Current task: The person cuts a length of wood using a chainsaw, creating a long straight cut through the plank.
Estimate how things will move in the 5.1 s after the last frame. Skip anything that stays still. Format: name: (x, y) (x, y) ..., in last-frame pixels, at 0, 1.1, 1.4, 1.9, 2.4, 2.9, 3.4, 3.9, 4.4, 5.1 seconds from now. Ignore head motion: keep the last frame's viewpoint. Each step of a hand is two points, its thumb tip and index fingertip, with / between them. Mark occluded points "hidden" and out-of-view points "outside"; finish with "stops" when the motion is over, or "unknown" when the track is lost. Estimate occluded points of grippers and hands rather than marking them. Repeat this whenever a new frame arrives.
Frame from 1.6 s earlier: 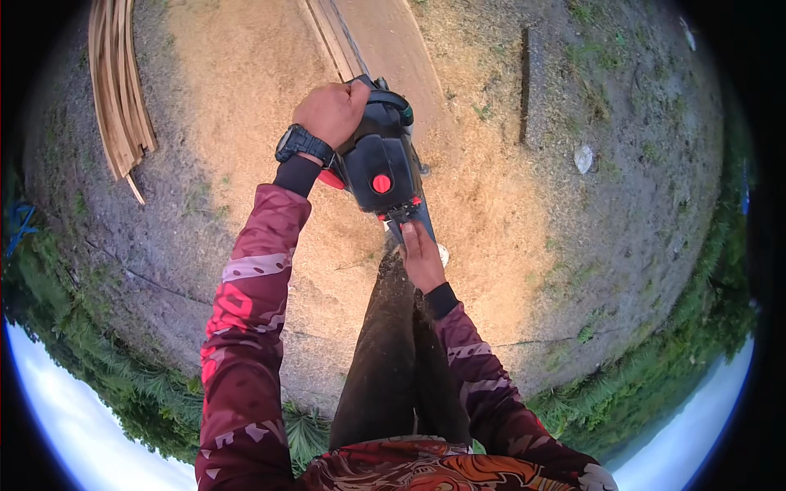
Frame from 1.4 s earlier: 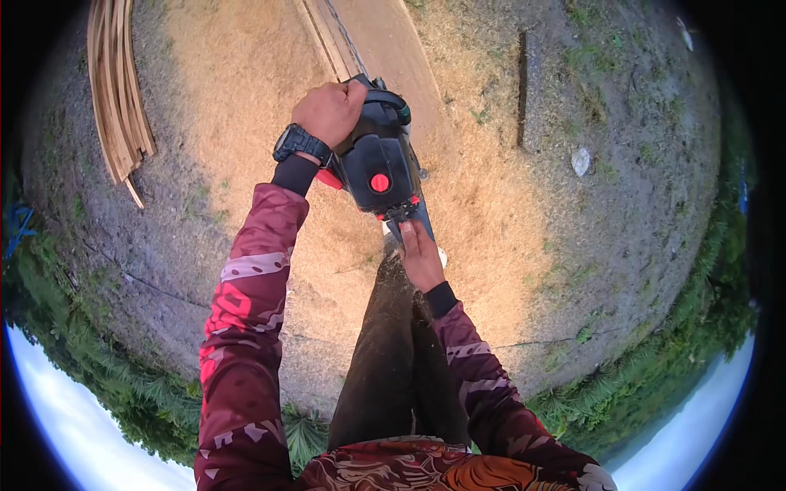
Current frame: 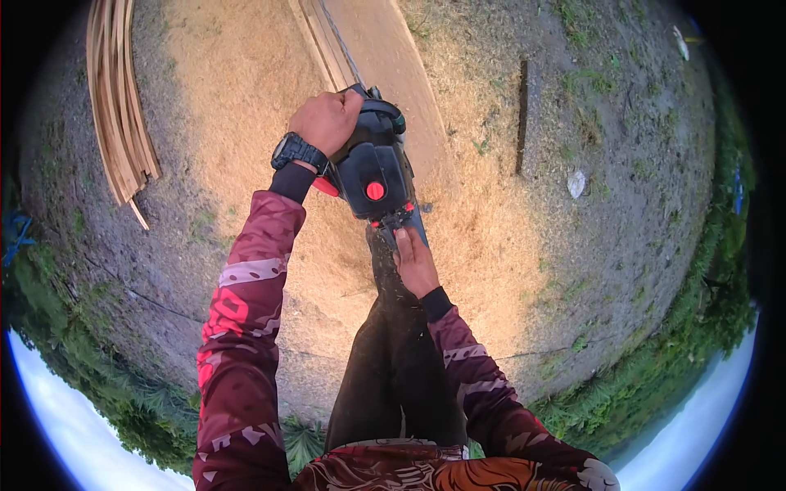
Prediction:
black chainsaw with red cap: (371, 164) (356, 138) (351, 125) (346, 106) (340, 91) (335, 79) (329, 65) (322, 51) (317, 37) (312, 12)
left hand: (353, 94)/(340, 113) (338, 66)/(328, 88) (333, 51)/(321, 73) (328, 33)/(314, 55) (322, 19)/(308, 42) (319, 9)/(306, 32) outside/(300, 20) outside/(297, 11) outside outside
right hand: (402, 233)/(396, 236) (389, 211)/(384, 215) (384, 198)/(381, 202) (379, 179)/(379, 185) (373, 167)/(373, 173) (371, 153)/(369, 159) (365, 135)/(365, 145) (359, 120)/(357, 132) (351, 103)/(350, 115) (346, 71)/(347, 86)

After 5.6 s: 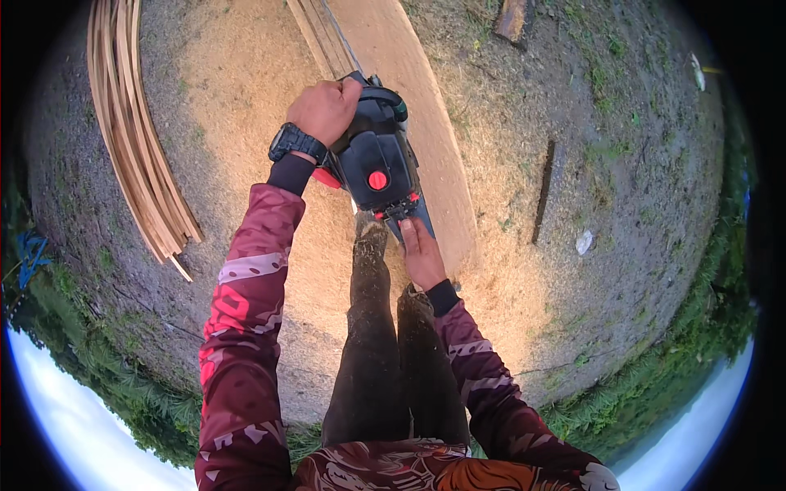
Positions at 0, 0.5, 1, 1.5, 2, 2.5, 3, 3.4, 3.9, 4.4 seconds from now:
black chainsaw with red cap: (372, 153) (364, 136) (354, 118) (344, 106) (335, 90) (327, 79) (322, 62) (314, 48) (312, 36) (305, 13)
left hand: (352, 82)/(340, 101) (343, 62)/(332, 84) (332, 45)/(323, 68) (321, 32)/(313, 56) (314, 20)/(305, 42) (306, 12)/(299, 33) outside/(296, 19) outside/(291, 10) outside outside
right hand: (408, 223)/(404, 224) (400, 207)/(396, 208) (391, 190)/(388, 193) (382, 180)/(379, 184) (372, 165)/(370, 170) (360, 152)/(360, 158) (355, 131)/(355, 141) (347, 115)/(349, 124) (346, 105)/(346, 118) (338, 73)/(341, 85)

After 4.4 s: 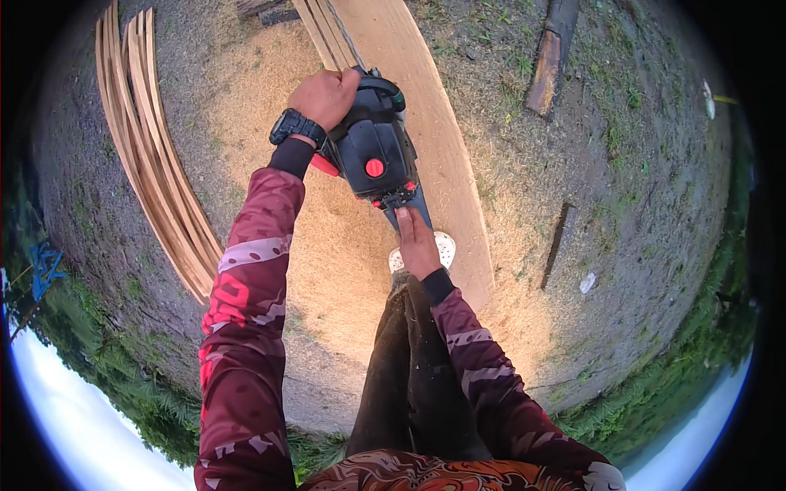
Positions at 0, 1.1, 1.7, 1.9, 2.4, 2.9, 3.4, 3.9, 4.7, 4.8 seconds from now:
black chainsaw with red cap: (371, 141) (349, 94) (342, 77) (341, 72) (339, 67) (341, 81) (353, 105) (366, 147) (324, 48) (323, 48)
left hand: (351, 72)/(340, 92) (328, 26)/(321, 48) (322, 9)/(312, 31) (323, 4)/(311, 26) (319, 1)/(312, 22) (320, 13)/(313, 35) (328, 28)/(319, 53) (343, 65)/(330, 91) outside/(296, 7) outside/(295, 5)
right hand: (404, 211)/(402, 210) (385, 172)/(384, 179) (377, 150)/(376, 160) (376, 142)/(375, 153) (375, 138)/(373, 152) (380, 160)/(379, 172) (392, 189)/(390, 196) (408, 234)/(402, 240) (367, 120)/(372, 139) (366, 122)/(370, 138)

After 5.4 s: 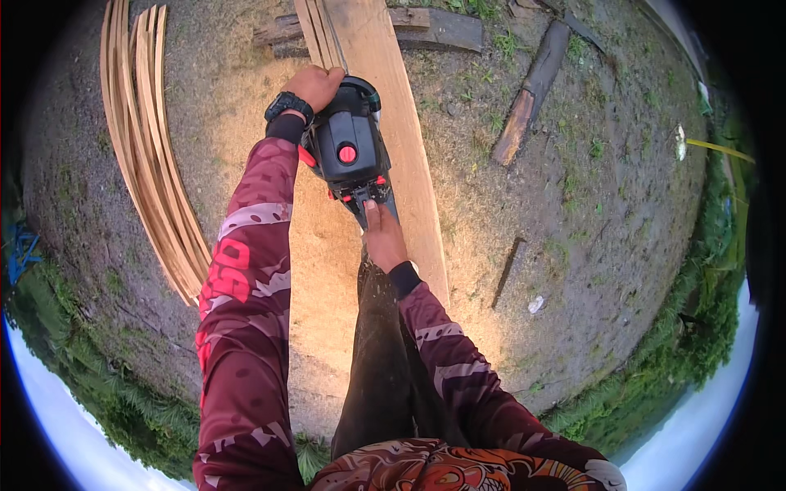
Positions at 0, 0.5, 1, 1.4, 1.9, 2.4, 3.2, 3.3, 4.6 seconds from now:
black chainsaw with red cap: (345, 135) (355, 174) (365, 207) (372, 228) (380, 264) (376, 234) (380, 262) (385, 268) (389, 281)
left hand: (339, 71)/(326, 81) (348, 107)/(337, 118) (358, 146)/(345, 154) (365, 167)/(350, 174) (377, 209)/(361, 217) (372, 176)/(357, 184) (373, 208)/(362, 216) (375, 214)/(366, 221) (383, 234)/(370, 232)
right hand: (371, 205)/(370, 211) (381, 241)/(377, 243) (391, 271)/(386, 272) (395, 288)/(389, 288) (403, 321)/(402, 316) (398, 295)/(397, 292) (403, 318)/(402, 314) (406, 322)/(405, 318) (412, 330)/(409, 325)

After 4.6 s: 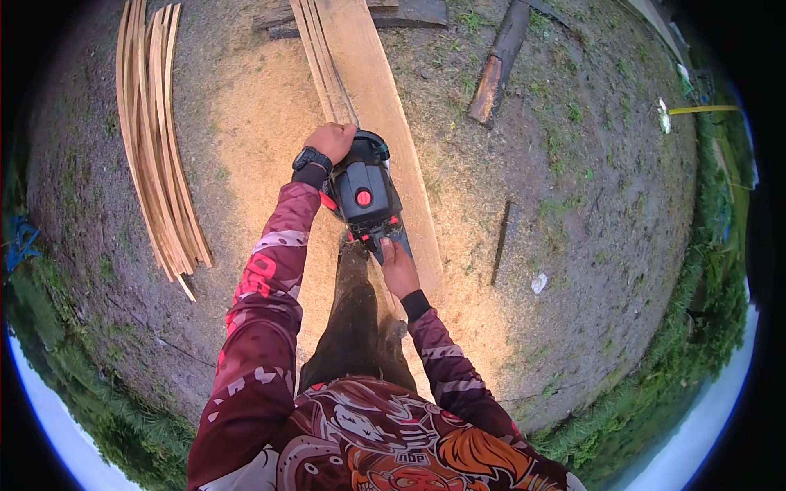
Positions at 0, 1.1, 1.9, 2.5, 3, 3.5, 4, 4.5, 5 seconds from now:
black chainsaw with red cap: (360, 182) (379, 255) (375, 234) (385, 273) (396, 301) (396, 304) (385, 270) (391, 293) (407, 326)
left hand: (350, 126)/(341, 137) (372, 199)/(362, 207) (365, 178)/(354, 183) (375, 219)/(363, 227) (389, 253)/(378, 254) (388, 259)/(381, 260) (378, 218)/(365, 219) (382, 245)/(372, 248) (399, 293)/(394, 290)
right hand: (388, 241)/(388, 248) (405, 309)/(404, 308) (398, 292)/(397, 294) (409, 323)/(406, 320) (416, 348)/(414, 344) (415, 352)/(413, 347) (408, 324)/(409, 322) (411, 340)/(409, 337) (424, 367)/(422, 360)

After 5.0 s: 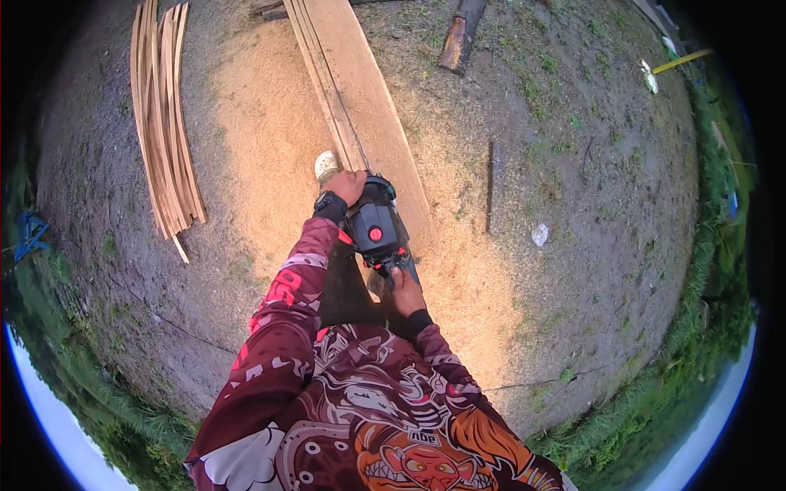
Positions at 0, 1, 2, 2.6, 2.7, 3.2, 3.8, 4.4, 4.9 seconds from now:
black chainsaw with red cap: (372, 220) (364, 205) (392, 268) (401, 313) (409, 316) (386, 259) (401, 299) (411, 331) (414, 339)
left hand: (359, 178)/(356, 181) (349, 161)/(344, 165) (380, 223)/(373, 230) (392, 273)/(385, 276) (403, 276)/(395, 278) (375, 212)/(366, 214) (391, 256)/(383, 260) (401, 292)/(391, 291) (405, 302)/(396, 302)
right hand: (397, 270)/(397, 271) (390, 253)/(392, 258) (415, 312)/(414, 310) (423, 353)/(422, 348) (430, 356)/(428, 351) (411, 308)/(411, 310) (422, 342)/(423, 339) (433, 371)/(431, 368) (435, 376)/(434, 372)

